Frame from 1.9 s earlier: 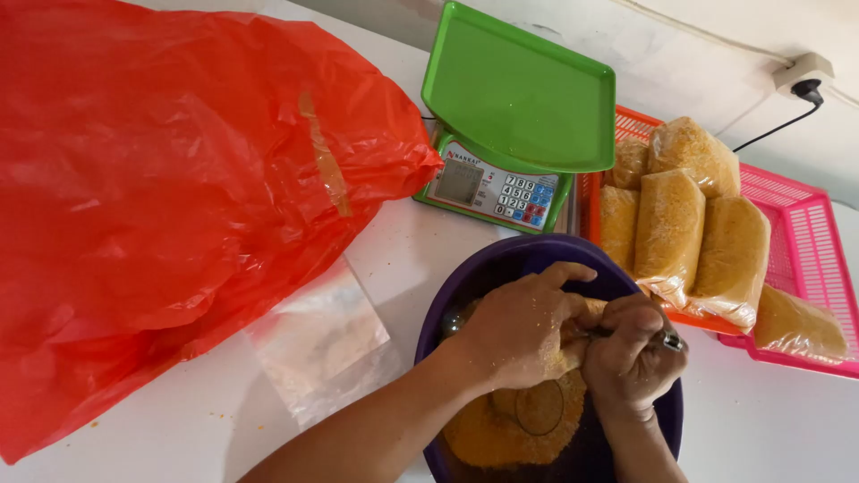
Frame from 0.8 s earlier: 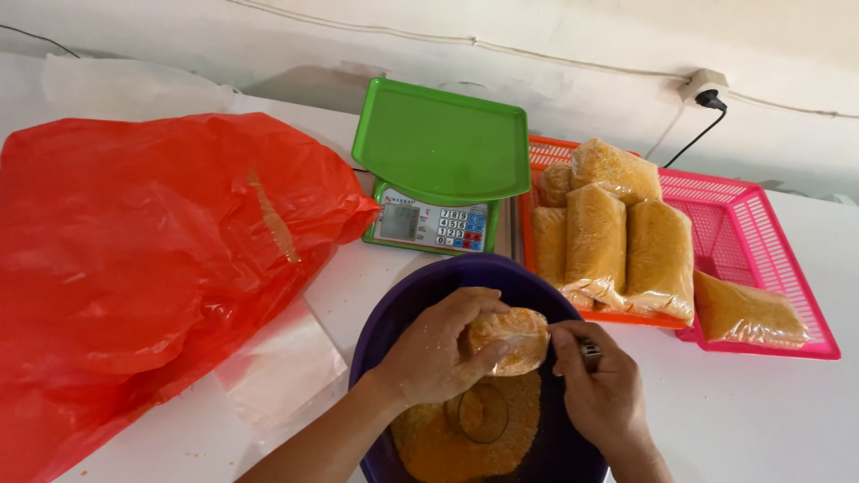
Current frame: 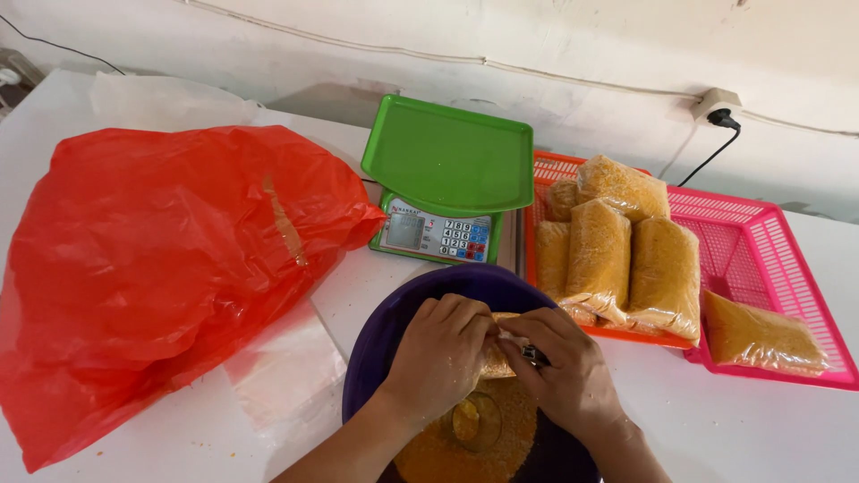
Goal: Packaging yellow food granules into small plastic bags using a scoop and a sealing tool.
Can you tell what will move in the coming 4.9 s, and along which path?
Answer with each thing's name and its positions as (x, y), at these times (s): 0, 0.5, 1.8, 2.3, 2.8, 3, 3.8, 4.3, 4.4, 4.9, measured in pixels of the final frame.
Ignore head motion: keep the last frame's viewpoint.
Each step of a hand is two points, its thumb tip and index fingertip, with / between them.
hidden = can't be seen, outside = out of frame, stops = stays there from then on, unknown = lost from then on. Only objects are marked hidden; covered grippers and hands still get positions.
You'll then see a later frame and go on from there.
metal stapler: (533, 354) (530, 351) (580, 313) (540, 351) (527, 356) (528, 357) (529, 354) (520, 359) (520, 359) (534, 351)
left hand: (485, 351)/(485, 332) (489, 354)/(483, 345) (489, 345)/(486, 338) (492, 337)/(487, 330) (497, 339)/(494, 331) (495, 334)/(492, 328) (490, 345)/(476, 338) (493, 334)/(490, 327) (493, 337)/(492, 327) (490, 343)/(479, 336)
right hand: (505, 344)/(509, 324) (507, 347)/(513, 337) (567, 308)/(583, 315) (515, 343)/(519, 326) (513, 344)/(519, 337) (514, 345)/(520, 336) (506, 341)/(511, 326) (507, 346)/(513, 338) (507, 345)/(513, 337) (505, 339)/(512, 325)

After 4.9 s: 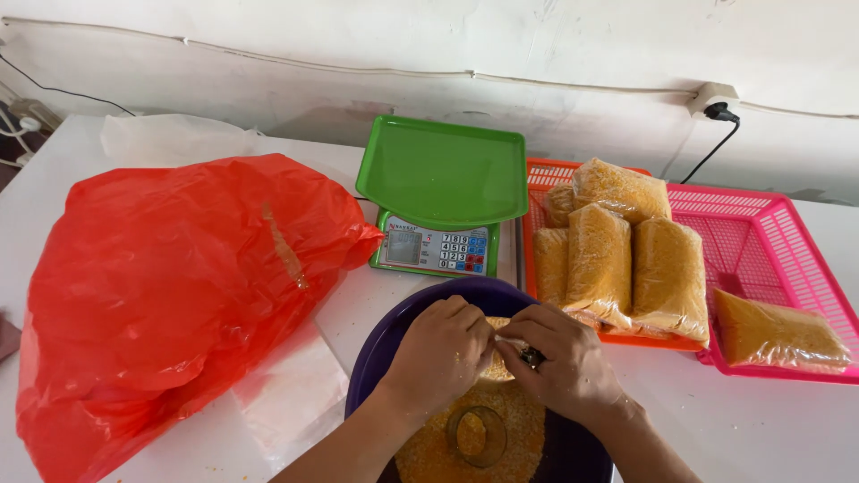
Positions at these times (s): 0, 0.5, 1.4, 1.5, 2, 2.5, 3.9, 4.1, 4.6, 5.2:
filled clear bag of yellow granules: (497, 349) (489, 350) (505, 355) (513, 353) (504, 350) (495, 343) (485, 347) (492, 343) (503, 353) (495, 329)
metal stapler: (530, 357) (514, 361) (548, 373) (579, 369) (534, 350) (540, 339) (531, 348) (528, 335) (571, 345) (527, 402)
left hand: (488, 352)/(476, 345) (485, 350)/(484, 337) (493, 351)/(491, 337) (498, 353)/(494, 335) (500, 344)/(499, 333) (495, 342)/(496, 332) (486, 370)/(501, 330) (490, 358)/(498, 331) (493, 365)/(497, 317) (503, 364)/(482, 286)
right hand: (502, 346)/(506, 333) (497, 355)/(507, 344) (528, 348)/(530, 332) (568, 345)/(565, 339) (549, 322)/(540, 329) (521, 308)/(529, 323) (535, 311)/(525, 335) (520, 297)/(519, 326) (627, 322)/(575, 303) (521, 421)/(523, 400)

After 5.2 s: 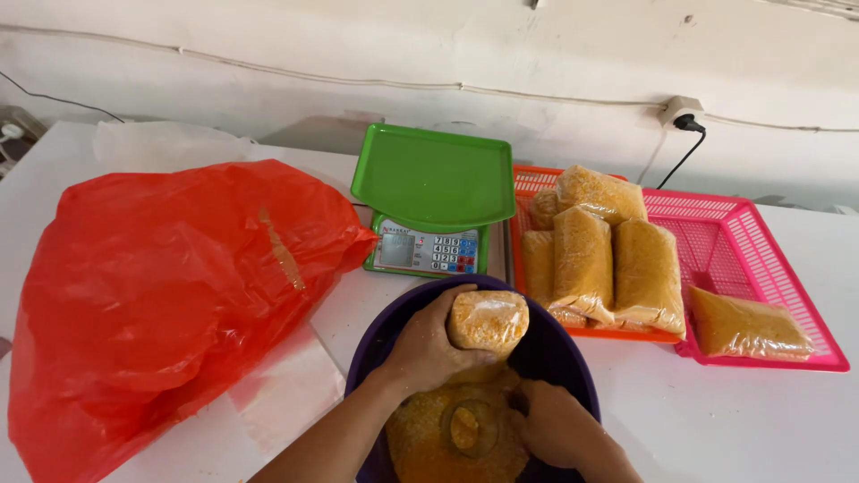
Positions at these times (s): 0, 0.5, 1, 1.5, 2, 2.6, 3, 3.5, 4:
filled clear bag of yellow granules: (487, 326) (495, 377) (481, 377) (506, 356) (514, 348) (626, 249) stops
metal stapler: (518, 400) hidden hidden hidden hidden hidden hidden hidden (493, 364)
left hand: (495, 359)/(474, 285) (474, 294)/(501, 326) (501, 335)/(491, 329) (531, 398)/(495, 315) (521, 341)/(512, 337) (624, 264)/(610, 265) (605, 267)/(593, 255) unknown
right hand: (512, 418)/(514, 399) (517, 395)/(478, 377) (506, 437)/(486, 365) (542, 362)/(490, 363) (541, 359)/(515, 347) (661, 255)/(639, 258) (656, 252)/(685, 246) (499, 371)/(490, 356) (495, 378)/(498, 353)

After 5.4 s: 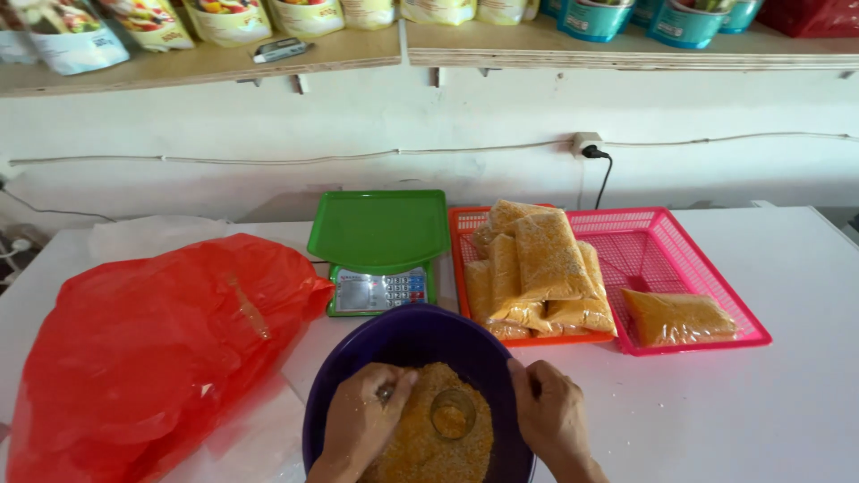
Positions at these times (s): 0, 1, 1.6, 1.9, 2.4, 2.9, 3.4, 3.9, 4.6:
small clear plastic bag: hidden (260, 413) (238, 410) (265, 392) (405, 332) (413, 364) (383, 373) (395, 370) (425, 342)
small clear plastic funnel: (385, 392) (342, 402) (342, 402) (342, 402) hidden hidden hidden hidden hidden
purple plastic basin: (419, 409) (415, 391) stops
left hand: (411, 380)/(394, 385) (258, 429)/(257, 436) (243, 437)/(238, 393) (261, 439)/(257, 424) (274, 323)/(345, 338) (383, 349)/(360, 359) (358, 358)/(331, 378) (395, 412)/(383, 372) (376, 379)/(384, 343)
right hand: (513, 367)/(525, 384) (301, 461)/(279, 447) (263, 425)/(273, 416) (302, 349)/(312, 347) (500, 288)/(490, 281) (469, 328)/(495, 299) (402, 354)/(409, 359) (423, 343)/(423, 350) (451, 309)/(458, 307)

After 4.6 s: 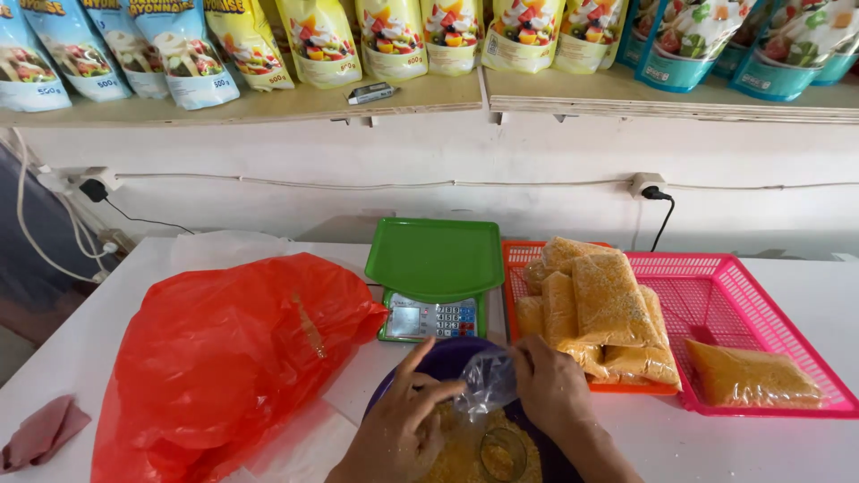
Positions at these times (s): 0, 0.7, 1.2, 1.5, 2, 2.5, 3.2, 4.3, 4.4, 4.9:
small clear glass cup: (502, 455) (502, 455) (502, 455) (502, 455) (502, 455) (502, 455) hidden (493, 449) (500, 421) (512, 410)
small clear plastic bag: (485, 385) (484, 381) (478, 378) (481, 389) (477, 396) (463, 403) (466, 416) (456, 394) (457, 392) (483, 404)
small clear plastic funnel: hidden (417, 405) (462, 362) (466, 369) (467, 377) (457, 387) (465, 401) (451, 383) (452, 382) (479, 393)
left hand: (436, 419)/(446, 383) (423, 438)/(413, 425) (463, 405)/(437, 399) (467, 404)/(445, 399) (472, 403)/(453, 399) (460, 427)/(442, 417) (483, 420)/(461, 373) (456, 409)/(451, 354) (458, 416)/(456, 356) (486, 418)/(474, 360)
right hand: (510, 352)/(517, 350) (516, 360)/(525, 361) (501, 358)/(510, 358) (500, 361)/(495, 360) (475, 413)/(476, 341) (475, 396)/(479, 338) (474, 397)/(479, 389) (491, 433)/(507, 420) (482, 432)/(509, 403) (489, 426)/(497, 381)

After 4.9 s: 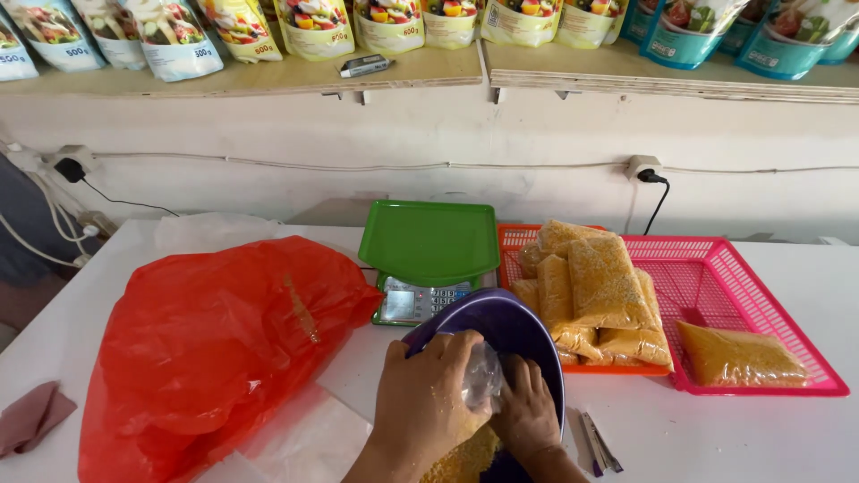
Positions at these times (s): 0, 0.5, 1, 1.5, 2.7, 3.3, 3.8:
small clear glass cup: (507, 389) (431, 452) (476, 374) (480, 363) (447, 362) (492, 368) (520, 371)
small clear plastic bag: (481, 382) (436, 330) (418, 382) (456, 410) hidden (414, 367) (481, 368)
small clear plastic funnel: (478, 372) (434, 322) (411, 364) (456, 397) (443, 382) (411, 348) (477, 352)
purple plastic basin: (470, 393) (460, 379) (452, 391) (452, 391) (452, 391) (452, 391) (479, 379)
left hand: (483, 397)/(472, 340) (440, 340)/(418, 292) (437, 390)/(415, 345) (480, 425)/(458, 363) (481, 418)/(453, 355) (426, 370)/(408, 317) (485, 376)/(474, 317)
right hand: (484, 405)/(492, 360) (432, 427)/(444, 422) (487, 341)/(483, 352) (492, 339)/(501, 338) (430, 390)/(448, 351) (477, 381)/(507, 350) (494, 396)/(511, 365)

